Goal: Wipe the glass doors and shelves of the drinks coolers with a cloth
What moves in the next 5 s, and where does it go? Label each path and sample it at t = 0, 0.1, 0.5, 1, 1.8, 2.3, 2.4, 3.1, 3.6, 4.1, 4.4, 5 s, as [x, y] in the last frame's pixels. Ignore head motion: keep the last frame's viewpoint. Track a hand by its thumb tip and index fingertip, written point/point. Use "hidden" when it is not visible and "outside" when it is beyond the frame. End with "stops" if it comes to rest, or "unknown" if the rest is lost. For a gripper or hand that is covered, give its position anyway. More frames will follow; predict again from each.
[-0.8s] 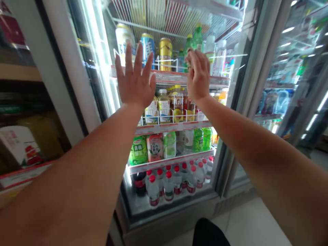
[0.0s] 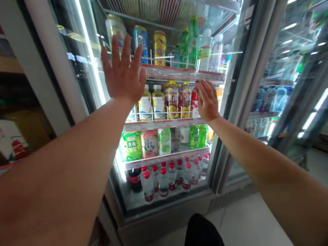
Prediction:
small brown-and-white cloth: [200, 90] [202, 91] [223, 95] [227, 111] [217, 120] [205, 124] [206, 112] [170, 135] [165, 131] [169, 132] [179, 123] [171, 121]
left hand: [145, 74]/[143, 45] [144, 73]/[143, 44] [143, 72]/[143, 45] [143, 75]/[142, 44] [147, 103]/[149, 89] [155, 129]/[155, 115] [154, 129]/[155, 115] [155, 130]/[155, 115] [155, 130]/[155, 115] [155, 132]/[155, 116] stops
right hand: [202, 91]/[197, 80] [205, 94]/[199, 84] [222, 98]/[220, 88] [225, 115]/[227, 105] [216, 119]/[216, 111] [203, 126]/[201, 116] [204, 120]/[203, 109] [173, 134]/[165, 127] [168, 135]/[159, 130] [173, 135]/[164, 129] [179, 125]/[173, 116] [173, 126]/[164, 122]

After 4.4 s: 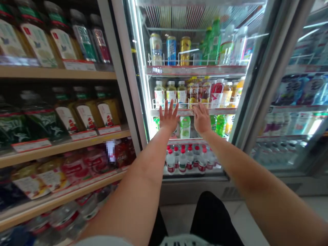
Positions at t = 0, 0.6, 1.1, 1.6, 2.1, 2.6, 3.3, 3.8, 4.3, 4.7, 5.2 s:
small brown-and-white cloth: [196, 109] [190, 107] [192, 104] [192, 105] [189, 119] [189, 123] [197, 107] [197, 105] [195, 112] [196, 107] [196, 111]
right hand: [196, 110]/[192, 104] [192, 111]/[185, 108] [192, 108]/[187, 104] [189, 109]/[186, 106] [189, 123]/[184, 121] [189, 124]/[185, 123] [195, 112]/[191, 110] [197, 110]/[192, 107] [195, 115]/[190, 112] [196, 113]/[191, 106] [195, 115]/[190, 110]

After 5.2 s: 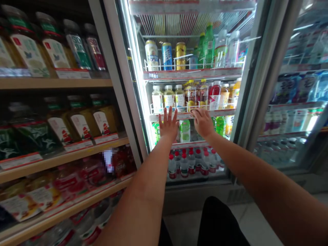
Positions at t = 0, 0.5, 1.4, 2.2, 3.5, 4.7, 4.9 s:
small brown-and-white cloth: [195, 114] [192, 121] [179, 121] [178, 129] [171, 128] [156, 118] [160, 126]
left hand: [177, 123]/[176, 110] [180, 127]/[177, 112] [179, 128]/[176, 114] [177, 132]/[181, 123] [171, 135]/[178, 128] [159, 128]/[165, 118] [157, 133]/[166, 124]
right hand: [195, 118]/[189, 113] [194, 124]/[188, 119] [180, 124]/[177, 115] [184, 127]/[185, 110] [182, 129]/[186, 111] stops

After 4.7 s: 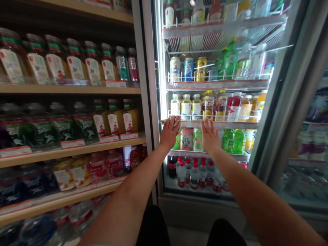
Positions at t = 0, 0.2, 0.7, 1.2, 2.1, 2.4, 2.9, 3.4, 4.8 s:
small brown-and-white cloth: [172, 122] [175, 131] [172, 131] [164, 130] [171, 132] [167, 116] [169, 120] [178, 121] [187, 123]
left hand: [174, 132]/[180, 123] [171, 136]/[181, 130] [171, 138]/[178, 129] [165, 138]/[171, 127] [169, 137]/[177, 129] [169, 127]/[174, 116] [169, 128]/[178, 120] [174, 130]/[184, 122] [184, 129]/[194, 120]

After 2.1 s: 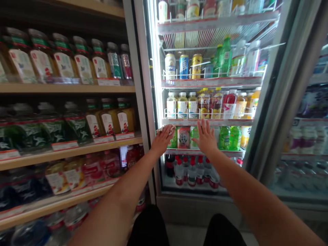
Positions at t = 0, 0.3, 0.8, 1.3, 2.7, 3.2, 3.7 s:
small brown-and-white cloth: [167, 131] [163, 115] [166, 118] [174, 120] [183, 121] [193, 120] [200, 117]
left hand: [165, 136]/[174, 128] [165, 126]/[170, 115] [166, 127]/[174, 118] [170, 128]/[181, 120] [180, 128]/[190, 118] [186, 122]/[193, 113] [178, 115]/[178, 103]
right hand: [194, 137]/[198, 120] [194, 137]/[198, 121] [195, 138]/[198, 122] [194, 140]/[197, 123] [193, 134]/[199, 118] [196, 123]/[192, 118] [200, 127]/[195, 117]

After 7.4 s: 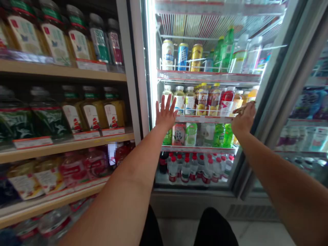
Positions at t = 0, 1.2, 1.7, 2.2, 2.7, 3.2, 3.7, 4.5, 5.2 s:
small brown-and-white cloth: hidden [221, 119] [218, 116] [211, 112] [206, 111] [196, 114] [192, 117] [189, 116] [193, 110]

